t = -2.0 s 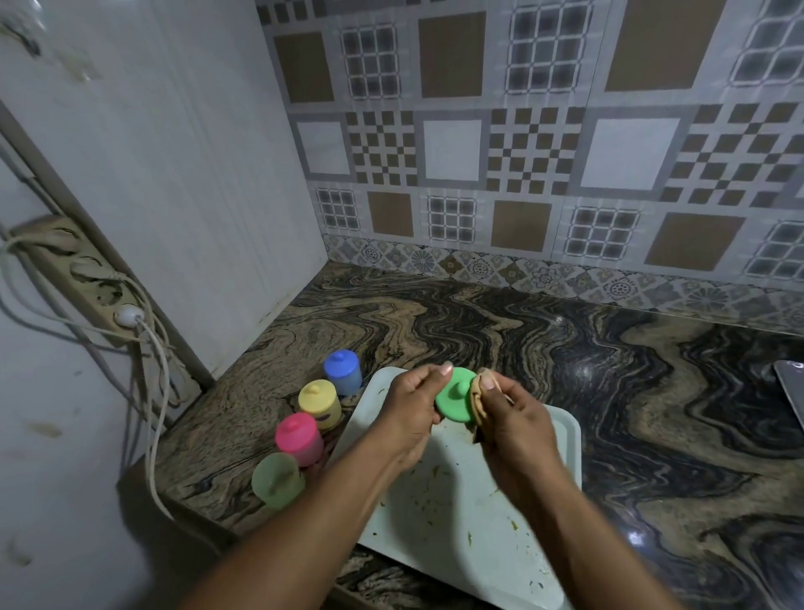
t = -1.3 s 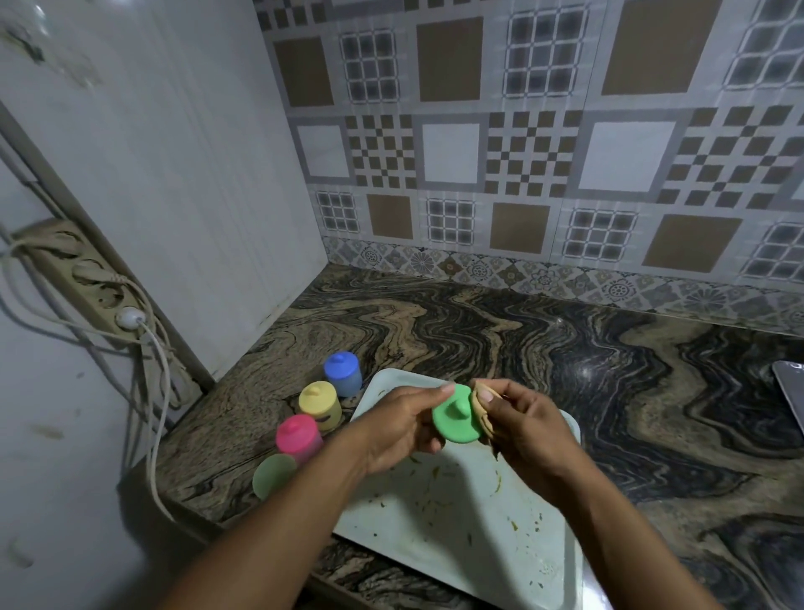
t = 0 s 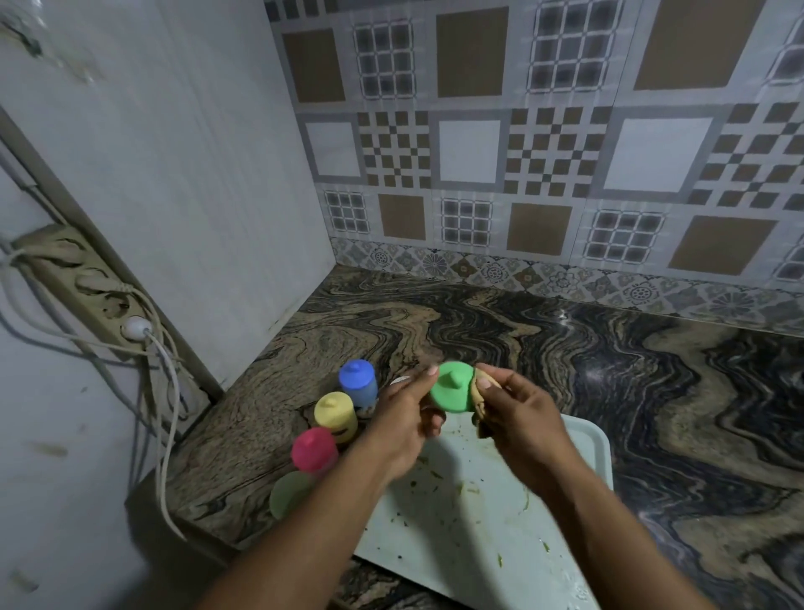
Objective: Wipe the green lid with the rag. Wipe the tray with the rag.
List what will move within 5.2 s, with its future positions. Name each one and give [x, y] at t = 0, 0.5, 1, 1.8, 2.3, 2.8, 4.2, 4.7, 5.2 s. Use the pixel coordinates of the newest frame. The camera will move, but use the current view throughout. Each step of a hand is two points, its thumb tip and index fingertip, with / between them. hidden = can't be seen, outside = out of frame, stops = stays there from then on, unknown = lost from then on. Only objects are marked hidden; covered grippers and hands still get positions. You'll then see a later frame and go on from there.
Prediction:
green lid: [454, 386] [454, 379] [452, 408] [352, 450] [287, 492] [299, 492] [284, 474] [281, 475] [271, 483]
tan rag: [479, 396] [480, 379] [484, 401] [400, 453] [342, 497] [355, 491] [356, 500] [368, 499] [405, 380]
left hand: [440, 370]/[454, 381] [436, 355]/[432, 342] [443, 391]/[444, 392] [342, 439]/[336, 443] [285, 486]/[282, 478] [318, 503]/[301, 474] [301, 494]/[294, 451] [303, 492]/[288, 445] [354, 503]/[341, 477]
right hand: [476, 387]/[469, 375] [475, 366]/[463, 360] [482, 391]/[469, 384] [408, 418]/[397, 432] [368, 468]/[336, 482] [382, 453]/[339, 476] [376, 475]/[343, 488] [384, 474]/[359, 487] [405, 391]/[408, 381]

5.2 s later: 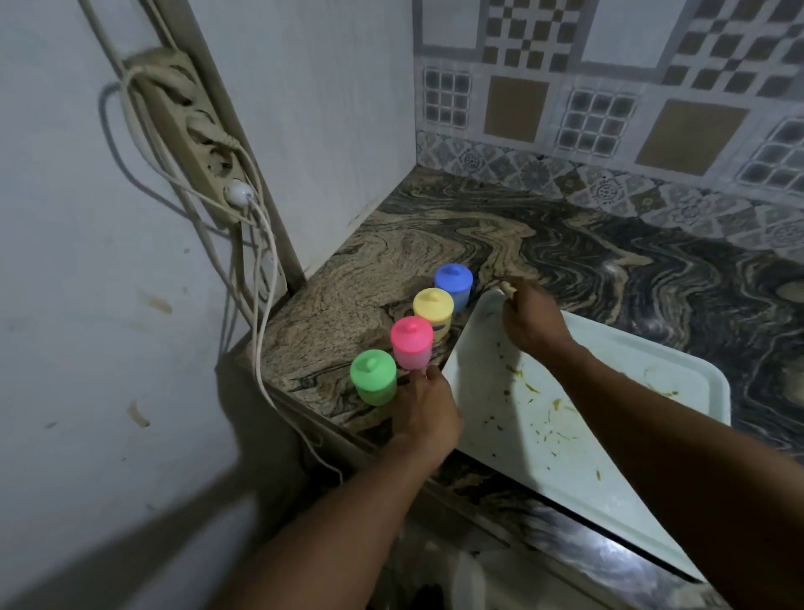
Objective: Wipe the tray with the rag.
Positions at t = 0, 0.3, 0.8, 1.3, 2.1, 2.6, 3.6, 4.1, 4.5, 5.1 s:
tan rag: [507, 291] [494, 341] [499, 350] [552, 437] [582, 305] [519, 435] [563, 477] [603, 364] [662, 450] [626, 442]
left hand: [449, 401]/[433, 375] [444, 396]/[431, 398] [438, 394]/[432, 393] [443, 390]/[436, 394] [487, 406]/[475, 367] [479, 402]/[470, 361] [481, 405]/[467, 367] [486, 404]/[468, 362] [507, 402]/[481, 360] [564, 423]/[553, 379]
right hand: [508, 301]/[509, 293] [484, 364]/[479, 345] [507, 362]/[488, 351] [578, 441]/[542, 444] [596, 318]/[576, 313] [542, 478]/[510, 435] [571, 489]/[543, 480] [584, 390]/[585, 360] [683, 444]/[670, 453] [641, 477]/[611, 440]

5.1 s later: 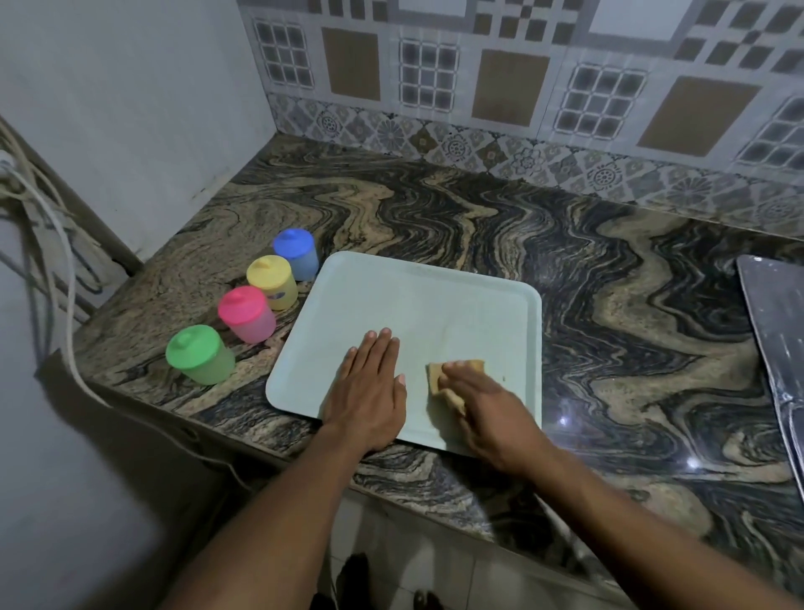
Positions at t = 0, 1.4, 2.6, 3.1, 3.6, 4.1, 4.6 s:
tan rag: [452, 380] [496, 326] [450, 344] [364, 280] [320, 345] [364, 307] [421, 286]
left hand: [399, 372]/[391, 332] [397, 376]/[391, 333] [311, 366]/[311, 333] [295, 341]/[299, 330] [278, 340]/[297, 331] [301, 337]/[295, 343] [305, 338]/[297, 341]
right hand: [461, 409]/[443, 381] [499, 349]/[485, 331] [443, 335]/[450, 330] [369, 280]/[380, 268] [331, 369]/[318, 350] [367, 314]/[363, 317] [431, 296]/[415, 288]

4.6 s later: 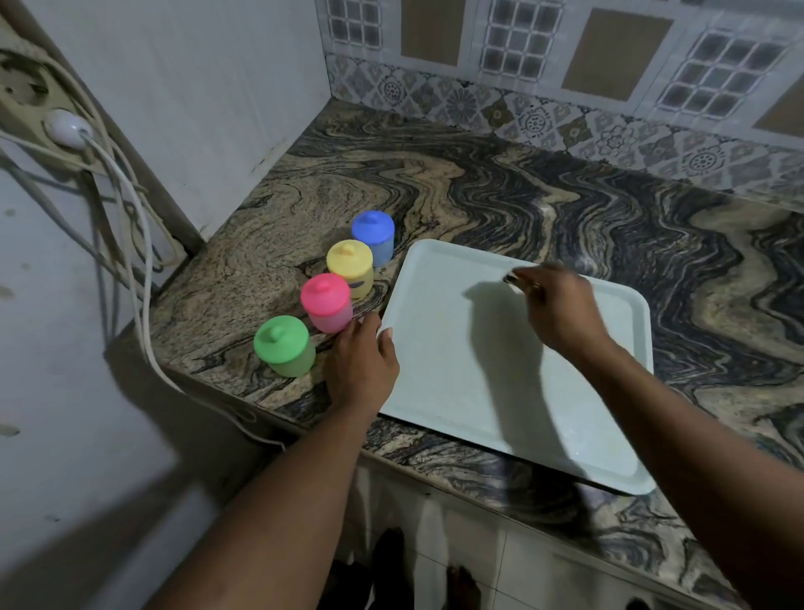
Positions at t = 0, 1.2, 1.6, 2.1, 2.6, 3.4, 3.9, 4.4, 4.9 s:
tan rag: [516, 280] [434, 395] [590, 430] [447, 371] [542, 346] [589, 454] [609, 403] [578, 352] [488, 275]
left hand: [386, 331]/[376, 333] [388, 330]/[376, 333] [387, 331]/[376, 334] [388, 330]/[378, 330] [387, 330]/[377, 327] [531, 366]/[505, 317] [532, 366]/[506, 316] [531, 363]/[504, 316] [391, 336]/[374, 329]
right hand: [529, 292]/[508, 281] [441, 415]/[427, 411] [610, 452]/[591, 442] [453, 400]/[439, 388] [563, 369]/[532, 356] [605, 486]/[601, 486] [612, 443]/[609, 415] [591, 367]/[576, 356] [491, 281]/[480, 278]

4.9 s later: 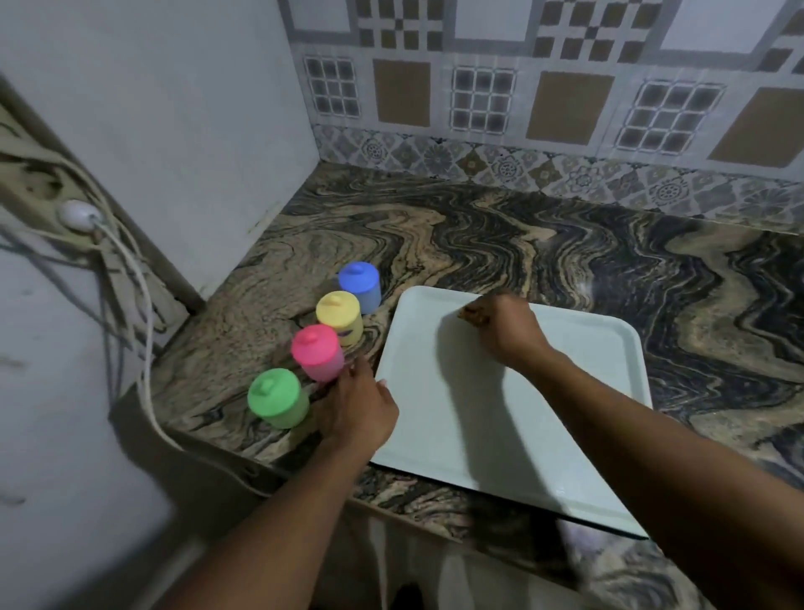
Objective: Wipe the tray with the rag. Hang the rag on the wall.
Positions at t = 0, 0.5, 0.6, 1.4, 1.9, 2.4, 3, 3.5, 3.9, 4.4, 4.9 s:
tan rag: [474, 314] [430, 426] [454, 337] [503, 319] [519, 358] [540, 459] [552, 481] [521, 381] [394, 308] [228, 144] outside
left hand: [382, 381]/[367, 374] [383, 382]/[366, 390] [383, 382]/[367, 390] [379, 380]/[364, 392] [379, 380]/[365, 391] [378, 378]/[364, 389] [379, 377]/[368, 390] [439, 333]/[430, 347] [356, 282]/[353, 278] [98, 37]/[96, 5] outside
right hand: [476, 320]/[466, 318] [435, 433]/[431, 443] [453, 341]/[439, 340] [498, 320]/[506, 326] [526, 370]/[520, 369] [556, 479]/[549, 477] [575, 509]/[552, 510] [548, 360]/[529, 362] [396, 265]/[379, 282] [199, 63]/[192, 89] outside

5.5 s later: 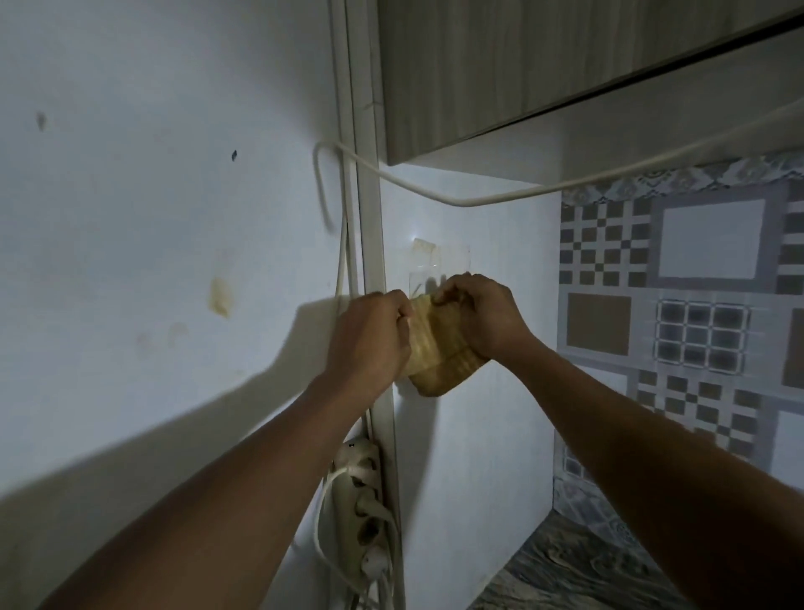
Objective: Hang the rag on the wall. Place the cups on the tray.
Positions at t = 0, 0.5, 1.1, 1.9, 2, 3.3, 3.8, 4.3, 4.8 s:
left hand: [401, 316]/[411, 313] [426, 374]/[431, 359] outside outside outside outside outside outside outside
right hand: [463, 307]/[436, 304] [468, 390]/[440, 371] outside outside outside outside outside outside unknown

